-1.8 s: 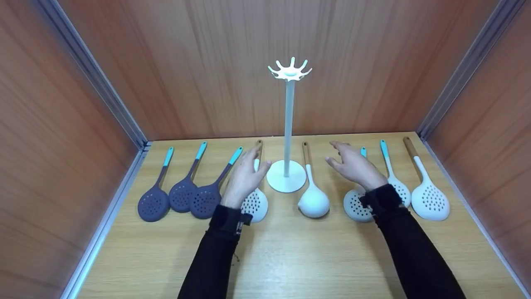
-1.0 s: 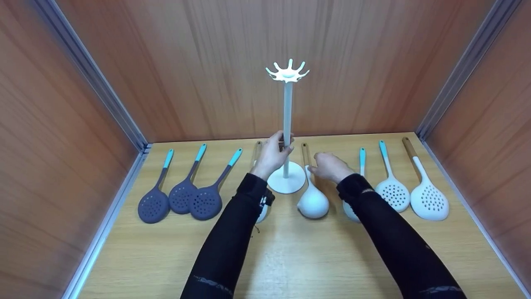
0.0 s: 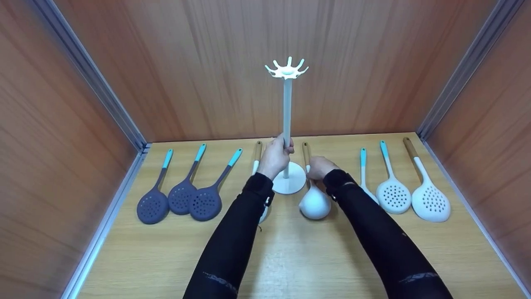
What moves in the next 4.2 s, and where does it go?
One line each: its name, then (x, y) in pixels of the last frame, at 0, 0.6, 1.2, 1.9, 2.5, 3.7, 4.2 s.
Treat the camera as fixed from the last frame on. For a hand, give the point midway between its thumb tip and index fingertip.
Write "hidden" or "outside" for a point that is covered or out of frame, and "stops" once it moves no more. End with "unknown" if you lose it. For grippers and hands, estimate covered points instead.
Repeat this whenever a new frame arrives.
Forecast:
white ladle with wooden handle: (312, 184) (317, 174) (322, 160) (325, 138) (328, 126) (327, 111) (324, 109)
right hand: (309, 177) (309, 166) (314, 150) (318, 131) (322, 119) (321, 106) (317, 104)

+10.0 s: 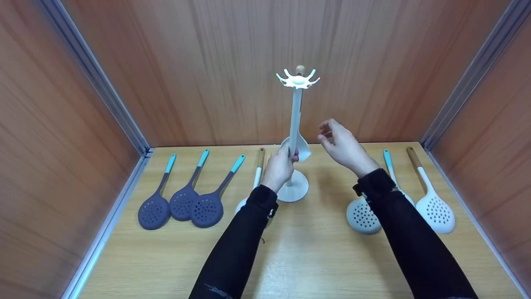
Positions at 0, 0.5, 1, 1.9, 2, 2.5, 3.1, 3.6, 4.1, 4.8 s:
right hand: (315, 133) (324, 138) (335, 144) (351, 161) (353, 164) (359, 175) (361, 183) (362, 183) (362, 181) (358, 180)

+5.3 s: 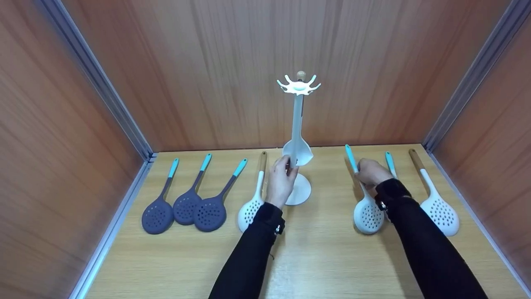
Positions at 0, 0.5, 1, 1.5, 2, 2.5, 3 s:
light gray skimmer with turquoise handle: (363, 189) (361, 183) (359, 175) (353, 169) (349, 160) (351, 153) (350, 145)
right hand: (355, 176) (348, 166) (345, 159) (339, 152) (338, 144) (338, 135) (337, 128)

